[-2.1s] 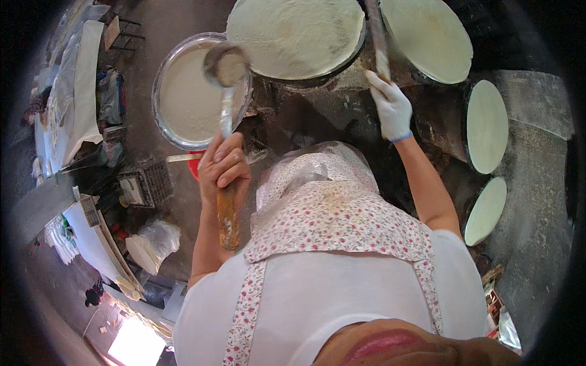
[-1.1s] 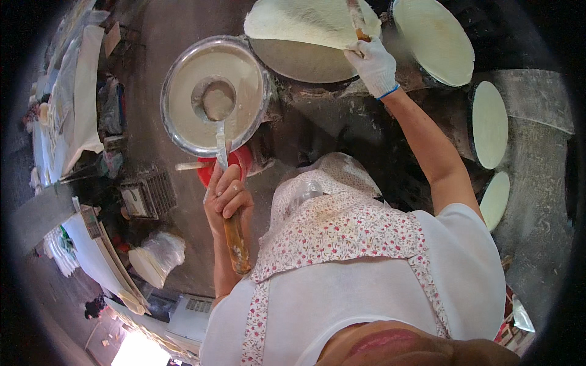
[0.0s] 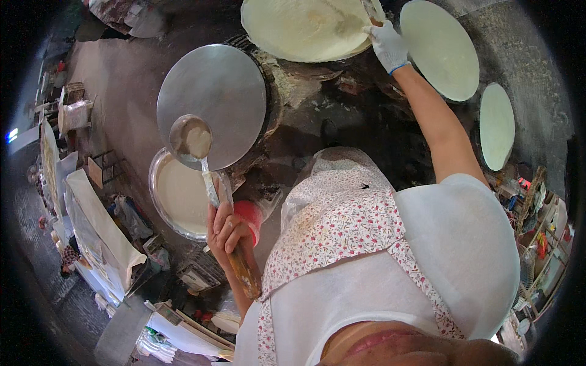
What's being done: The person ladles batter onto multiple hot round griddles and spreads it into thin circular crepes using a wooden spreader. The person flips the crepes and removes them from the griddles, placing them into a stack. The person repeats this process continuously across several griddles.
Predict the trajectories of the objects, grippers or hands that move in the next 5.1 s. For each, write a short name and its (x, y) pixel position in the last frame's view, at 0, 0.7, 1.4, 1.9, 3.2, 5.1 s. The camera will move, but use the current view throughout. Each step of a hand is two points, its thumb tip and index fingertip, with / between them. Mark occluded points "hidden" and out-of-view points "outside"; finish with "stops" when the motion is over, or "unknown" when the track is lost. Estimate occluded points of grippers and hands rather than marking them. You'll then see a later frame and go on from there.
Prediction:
metal ladle with wooden handle: (210, 186) (221, 174) (212, 176) (255, 193) (356, 296) (196, 199)
long narrow spreading spatula: (371, 11) (345, 16) (380, 108) (393, 173) (330, 326) (217, 197)
thin round pale crepe: (307, 25) (312, 27) (369, 157) (387, 232) (358, 299) hidden
left hand: (206, 206)/(215, 180) (216, 194)/(229, 167) (207, 197)/(221, 169) (239, 206)/(266, 187) (348, 302)/(361, 292) (196, 201)/(195, 199)
right hand: (367, 31)/(370, 26) (361, 46)/(346, 30) outside (375, 224)/(382, 223) (335, 316)/(332, 317) (253, 213)/(245, 197)

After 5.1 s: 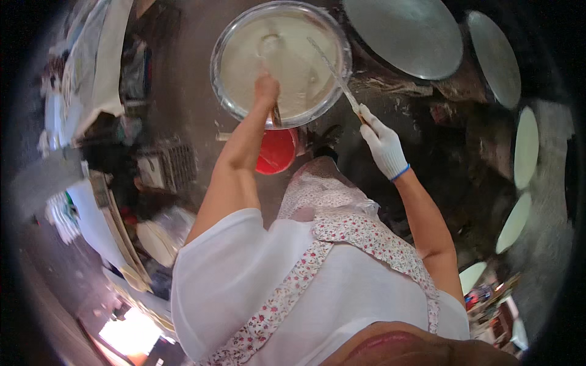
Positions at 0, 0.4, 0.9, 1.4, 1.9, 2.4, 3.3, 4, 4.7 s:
metal ladle with wooden handle: (270, 71) (287, 81) (262, 32) (242, 83) (270, 8) (507, 39) (511, 70) (486, 20) (459, 21)
long narrow spreading spatula: (339, 81) (311, 75) (294, 28) (282, 17) outside (529, 113) (511, 121) (513, 100) (514, 90)
left hand: (269, 73)/(267, 71) (285, 85)/(287, 86) (243, 20)/(238, 33) (231, 73)/(227, 86) (274, 14)/(283, 8) (502, 33)/(505, 36) (498, 68)/(510, 65) (487, 31)/(485, 37) (461, 30)/(459, 41)
right hand: (364, 127)/(364, 108) (331, 99)/(329, 90) (331, 89)/(323, 63) (341, 91)/(328, 55) (433, 74)/(431, 50) (511, 149)/(520, 137) (492, 135)/(499, 136) (504, 113)/(507, 111) (504, 97)/(506, 95)

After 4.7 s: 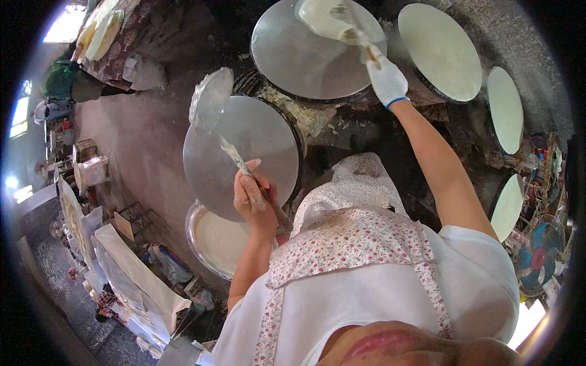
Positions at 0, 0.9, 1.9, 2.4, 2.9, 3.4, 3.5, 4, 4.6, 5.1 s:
metal ladle with wooden handle: (234, 156) (279, 152) (305, 160) (298, 167) (265, 100) (301, 140) (257, 157) (215, 229) (234, 222) (266, 209)
long narrow spreading spatula: (359, 32) (309, 35) (308, 46) (321, 50) (334, 33) (365, 38) (372, 42) (327, 79) (329, 83) (330, 104)
left hand: (243, 173)/(259, 162) (297, 175)/(300, 159) (325, 179)/(305, 167) (319, 184)/(294, 172) (285, 124)/(266, 104) (321, 172)/(303, 148) (296, 178)/(270, 157) (242, 250)/(224, 230) (253, 244)/(233, 223) (285, 236)/(265, 214)
right hand: (361, 60)/(361, 47) (342, 57)/(331, 48) (355, 60)/(340, 52) (369, 53)/(357, 50) (370, 45)/(356, 36) (411, 65)/(399, 52) (400, 72)/(387, 54) (334, 115)/(329, 96) (329, 108)/(330, 93) (354, 130)/(344, 111)

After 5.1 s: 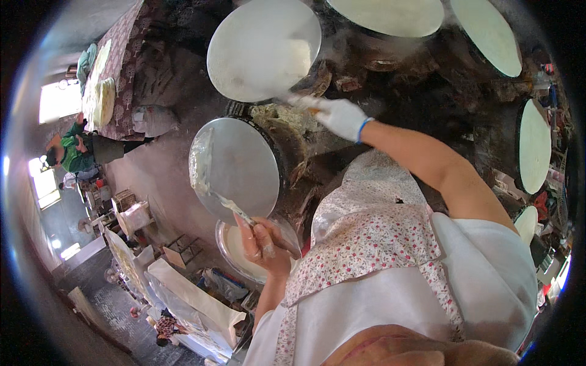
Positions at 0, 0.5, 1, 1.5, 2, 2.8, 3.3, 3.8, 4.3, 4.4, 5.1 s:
metal ladle with wooden handle: (233, 207) (250, 196) (257, 163) (258, 167) (241, 84) (246, 117) (237, 223) (230, 202) (248, 151) (238, 151) (237, 240)
long narrow spreading spatula: (288, 97) (313, 48) (295, 43) (293, 54) (313, 24) (310, 58) (316, 62) (288, 93) (283, 133) (281, 137) (239, 154)
left hand: (257, 228)/(233, 211) (273, 219)/(248, 200) (285, 190)/(256, 173) (282, 188)/(256, 176) (237, 86)/(239, 82) (239, 126)/(237, 121) (235, 232)/(238, 242) (227, 206)/(230, 211) (262, 163)/(249, 152) (252, 163)/(239, 152) (250, 249)/(238, 241)
right hand: (320, 112)/(305, 97) (344, 76)/(330, 61) (318, 59)/(308, 49) (319, 70)/(313, 58) (343, 49)/(340, 41) (336, 69)/(326, 59) (332, 79)/(326, 64) (323, 120)/(311, 98) (324, 168)/(316, 146) (320, 175)/(316, 152) (269, 169)/(262, 152)

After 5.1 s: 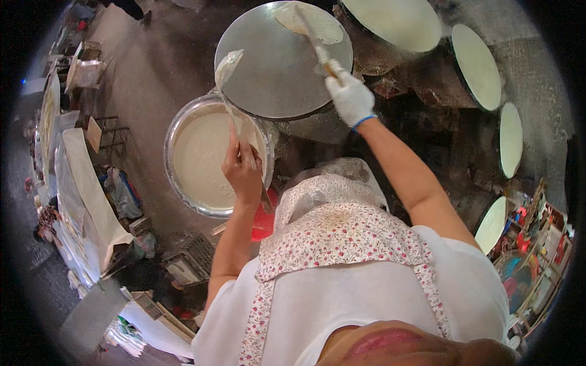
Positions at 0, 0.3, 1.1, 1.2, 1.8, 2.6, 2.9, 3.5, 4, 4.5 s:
metal ladle with wooden handle: (234, 119) (229, 141) (225, 158) (233, 154) (255, 160) (274, 160) (279, 170) (285, 183) (236, 127) (276, 160)
long narrow spreading spatula: (316, 44) (301, 42) (329, 34) (292, 39) (311, 23) (286, 32) (282, 31) (282, 77) (301, 53) (324, 82)
left hand: (242, 140)/(233, 121) (240, 161)/(228, 141) (241, 184)/(226, 163) (247, 178)/(231, 158) (274, 181)/(255, 165) (295, 180)/(273, 166) (298, 185)/(277, 173) (303, 191)/(283, 181) (250, 136)/(235, 127) (291, 180)/(276, 164)
right hand: (332, 78)/(334, 62) (320, 77)/(319, 63) (338, 62)/(337, 51) (311, 69)/(307, 56) (329, 51)/(323, 45) (311, 52)/(302, 47) (311, 44)/(303, 38) (329, 74)/(314, 68) (331, 61)/(319, 53) (375, 96)/(363, 80)

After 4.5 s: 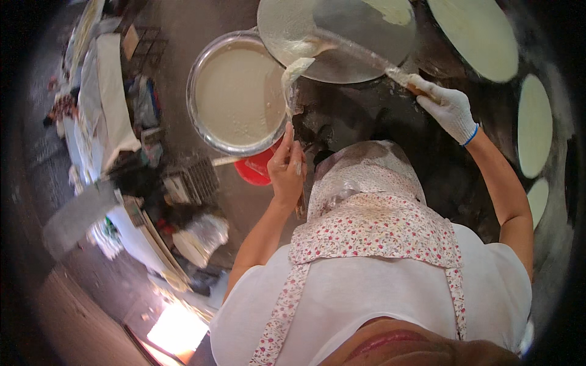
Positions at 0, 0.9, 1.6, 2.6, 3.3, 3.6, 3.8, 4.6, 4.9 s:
metal ladle with wooden handle: (289, 119) (190, 166) (234, 157) (269, 168) (283, 148) (281, 149) (289, 139) (253, 154) (240, 156)
long narrow spreading spatula: (371, 59) (273, 42) (357, 64) (370, 60) (397, 20) (404, 55) (402, 25) (364, 44) (357, 38)
left hand: (296, 144)/(288, 122) (206, 188)/(189, 166) (244, 185)/(234, 162) (285, 200)/(267, 174) (295, 184)/(282, 156) (292, 186)/(281, 156) (295, 180)/(286, 151) (263, 187)/(251, 162) (254, 191)/(239, 166)
right hand: (419, 96)/(413, 74) (291, 91)/(293, 71) (353, 117)/(355, 100) (381, 93)/(377, 74) (406, 65)/(401, 48) (405, 106)/(409, 88) (403, 60)/(402, 47) (380, 87)/(378, 69) (367, 71)/(367, 60)

